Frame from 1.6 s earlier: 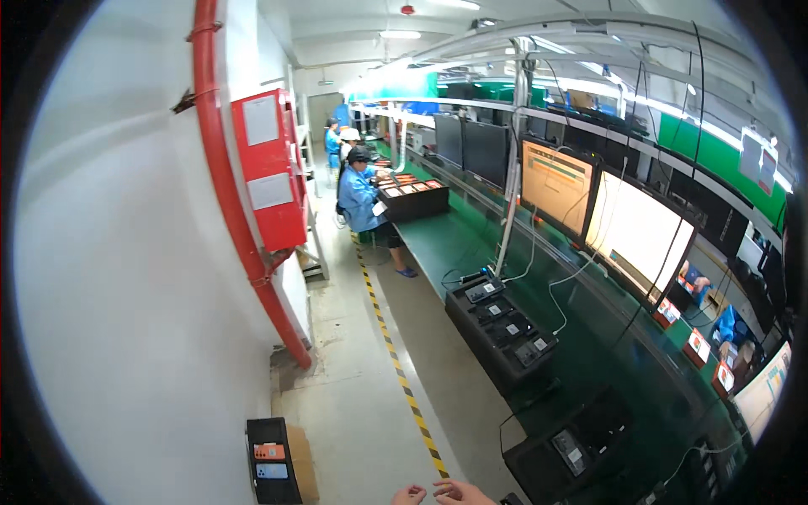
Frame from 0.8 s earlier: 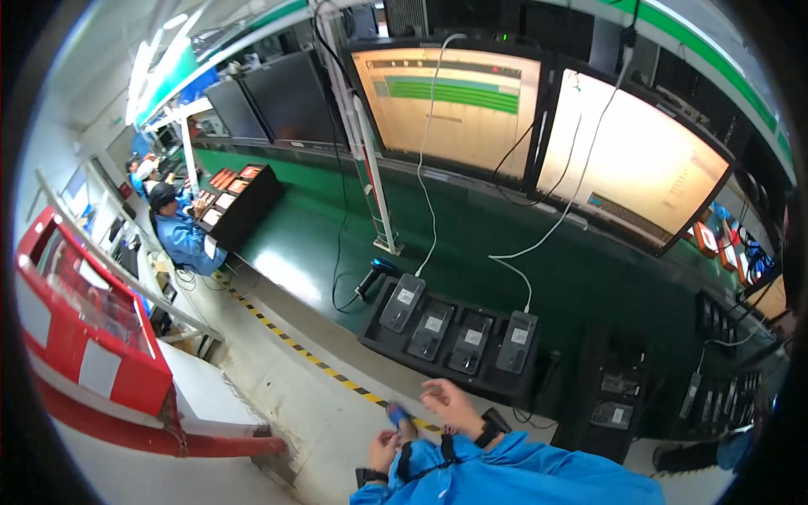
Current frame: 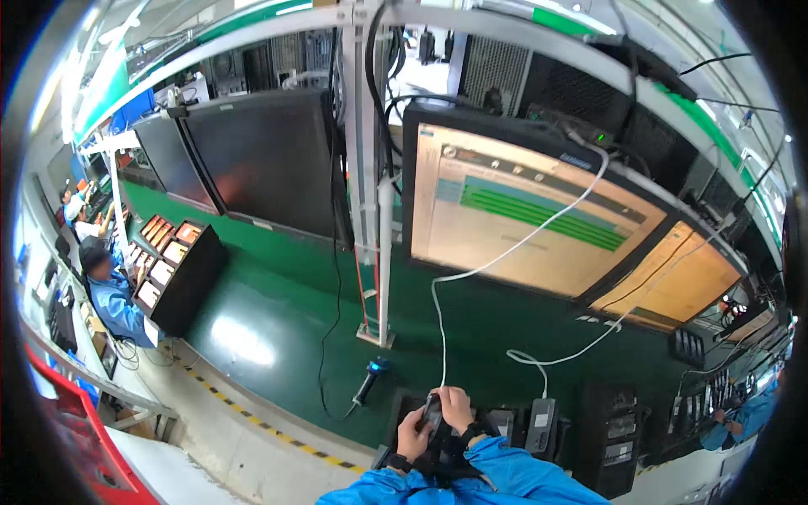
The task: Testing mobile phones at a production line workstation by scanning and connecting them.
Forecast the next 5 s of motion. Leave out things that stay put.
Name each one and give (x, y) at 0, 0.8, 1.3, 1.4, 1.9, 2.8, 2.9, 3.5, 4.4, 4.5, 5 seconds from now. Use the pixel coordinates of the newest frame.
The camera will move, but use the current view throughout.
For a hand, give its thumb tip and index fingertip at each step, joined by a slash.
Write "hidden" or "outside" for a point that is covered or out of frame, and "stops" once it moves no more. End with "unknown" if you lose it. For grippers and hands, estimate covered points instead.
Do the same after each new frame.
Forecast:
dark phone with white label: (540, 425) (536, 430) (538, 422) (539, 427) (538, 418) (473, 414) (471, 414) (464, 412) (458, 432) (458, 439) (407, 437)
black and blue barcode scanner: (371, 377) (371, 377) (371, 377) (371, 377) (367, 372) (441, 436) (442, 436) (447, 433) (361, 389) (373, 378) (369, 379)
white USB cable: (473, 271) (516, 278) (516, 278) (516, 278) (516, 278) (516, 278) (516, 278) (516, 278) (516, 278) (516, 278) (511, 284)
white USB cable: (574, 355) (588, 349) (604, 347) stops
left hand: (432, 422)/(424, 406) (419, 448)/(414, 424) (420, 448)/(415, 426) (419, 448)/(415, 425) (369, 389)/(355, 373) (445, 455)/(433, 449) (446, 454)/(434, 448) (452, 450)/(439, 447) (367, 403)/(358, 393) (373, 388)/(359, 371) (407, 423)/(408, 417)
right hand: (441, 390)/(438, 393) (540, 393)/(542, 396) (550, 420)/(566, 413) (543, 444)/(559, 437) (526, 428)/(547, 421) (489, 410)/(473, 403) (488, 409)/(472, 402) (483, 406)/(465, 401) (474, 423)/(463, 418) (470, 428)/(462, 422) (461, 404)/(465, 406)

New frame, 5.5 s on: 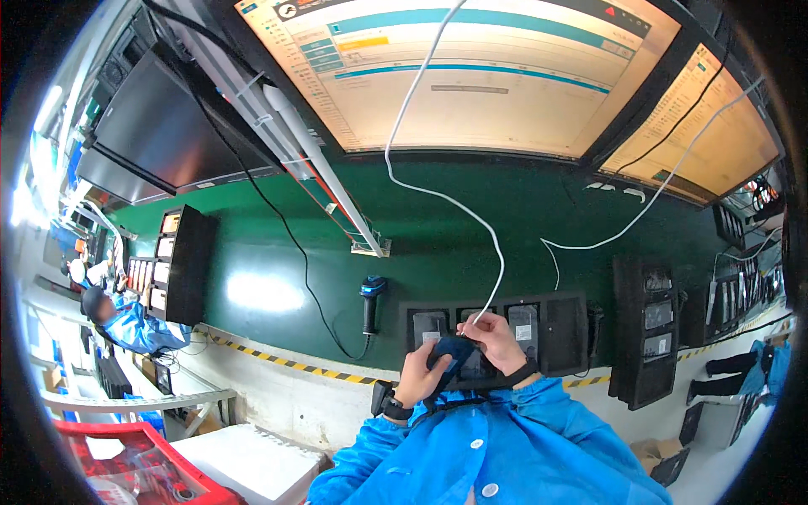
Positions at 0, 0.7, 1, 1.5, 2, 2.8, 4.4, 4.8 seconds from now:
dark phone with white label: (451, 356) (460, 359) (461, 363) (454, 321) (451, 322) stops
white USB cable: (391, 174) (451, 172) (483, 178) (418, 126) (475, 147) stops
left hand: (449, 358)/(441, 347) (456, 364)/(449, 351) (456, 369)/(453, 355) (448, 311)/(435, 297) (443, 312)/(420, 298) (468, 349)/(443, 336) (467, 350)/(445, 335) unknown
right hand: (466, 327)/(463, 326) (472, 345)/(469, 337) (473, 354)/(468, 349) (656, 390)/(657, 388) unknown

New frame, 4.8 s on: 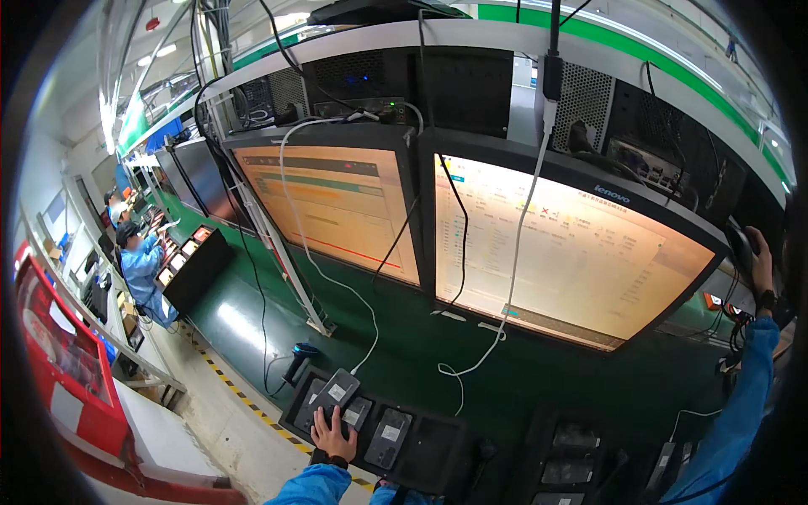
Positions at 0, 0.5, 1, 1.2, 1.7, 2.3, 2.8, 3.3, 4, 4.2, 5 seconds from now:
white USB cable: (309, 256) (309, 256) (309, 256) (309, 256) (308, 251) (296, 251) (315, 261) (311, 269) (314, 270) (310, 270) (317, 273)

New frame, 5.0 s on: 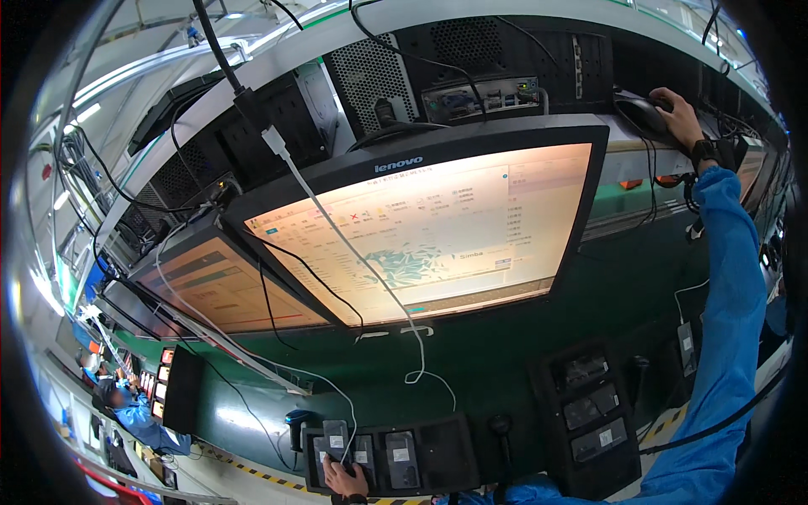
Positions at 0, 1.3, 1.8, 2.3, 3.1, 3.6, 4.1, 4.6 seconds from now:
dark phone with white label: (336, 443) (336, 443) (336, 443) (336, 443) (336, 443) (336, 443) (350, 451) (335, 450)
black and blue barcode scanner: (297, 427) (297, 427) (297, 427) (297, 427) (312, 431) (326, 460) (301, 436) (291, 423)
white USB cable: (246, 352) (248, 351) (261, 339) (271, 349) (324, 330) (339, 329) (339, 319) (322, 318)
left hand: (356, 465)/(335, 463) (356, 465)/(335, 462) (359, 463)/(336, 457) (365, 448)/(375, 454) (325, 436)/(321, 432) (338, 472)/(338, 475) (314, 443)/(310, 443) (343, 451)/(347, 444)

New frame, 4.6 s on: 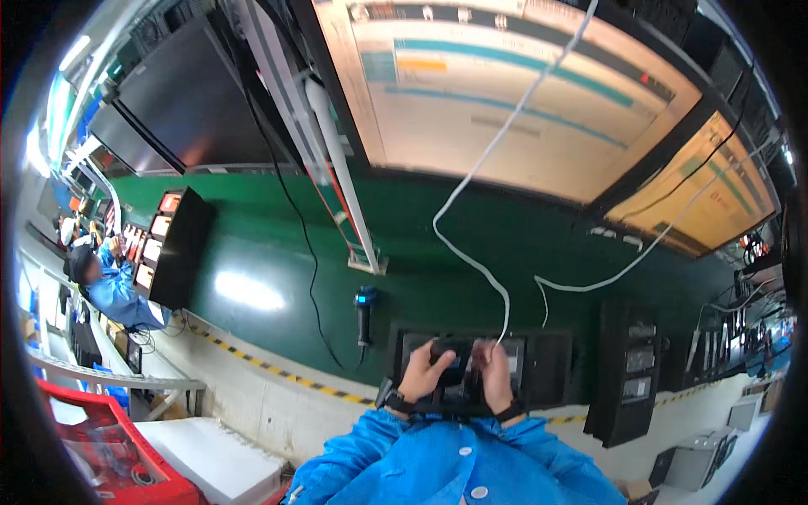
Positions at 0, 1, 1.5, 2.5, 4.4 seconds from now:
dark phone with white label: (513, 364) (513, 364) (513, 364) (513, 364) (515, 384)
dark phone with white label: (452, 357) (460, 377) (455, 369) (436, 353) (436, 353)
black barcode scanner: (573, 361) (573, 361) (573, 361) (526, 389) (585, 356)
white USB cable: (461, 189) (489, 197) (465, 199) (455, 192) (455, 192)
white USB cable: (631, 266) (631, 266) (631, 266) (631, 266) (614, 237)
left hand: (452, 357)/(451, 349) (458, 384)/(449, 369) (453, 369)/(444, 361) (488, 384)/(488, 366) (524, 385)/(517, 376)
right hand: (490, 347)/(487, 356) (474, 367)/(471, 363) (488, 366)/(485, 361) (524, 399)/(523, 403) (530, 355)/(528, 351)

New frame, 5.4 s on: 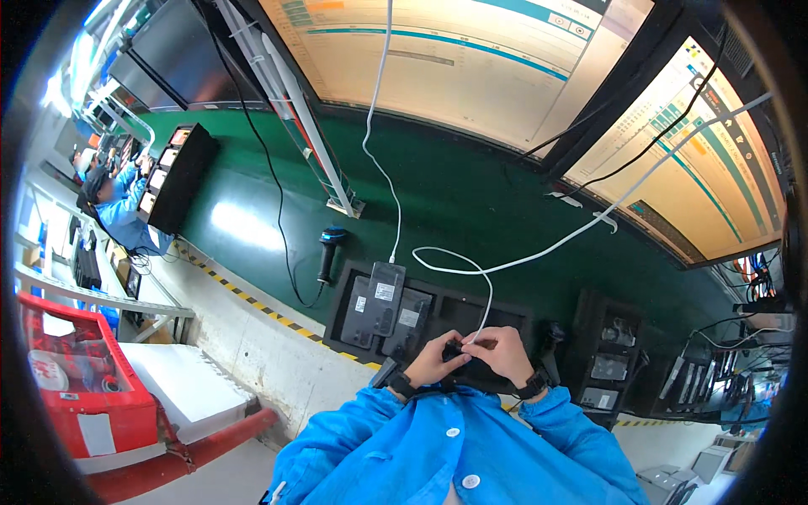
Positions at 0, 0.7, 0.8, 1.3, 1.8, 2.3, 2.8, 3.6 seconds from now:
dark phone with white label: (407, 324) (407, 324) (407, 324) (410, 323) (460, 319) stops
dark phone with white label: (454, 352) (505, 333) (508, 329) (508, 334) (508, 334) (508, 334) (508, 334) hidden
dark phone with white label: (383, 299) (384, 294) (384, 294) (389, 294) (414, 302) (408, 295) stops
white USB cable: (555, 246) (580, 223) (580, 232) (580, 232) (580, 232) (580, 232) (580, 232) hidden
left hand: (468, 359)/(465, 345) (392, 316)/(379, 296) (395, 314)/(374, 288) (401, 311)/(377, 277) (424, 331)/(415, 304) (465, 414)/(471, 407) (511, 500)/(514, 496) (646, 425)/(646, 415)
right hand: (467, 350)/(467, 341) (523, 309)/(529, 298) (511, 309)/(518, 299) (416, 324)/(434, 310) (476, 336)/(488, 323) (472, 456)/(472, 452) (493, 493)/(491, 490) (594, 476)/(590, 475)

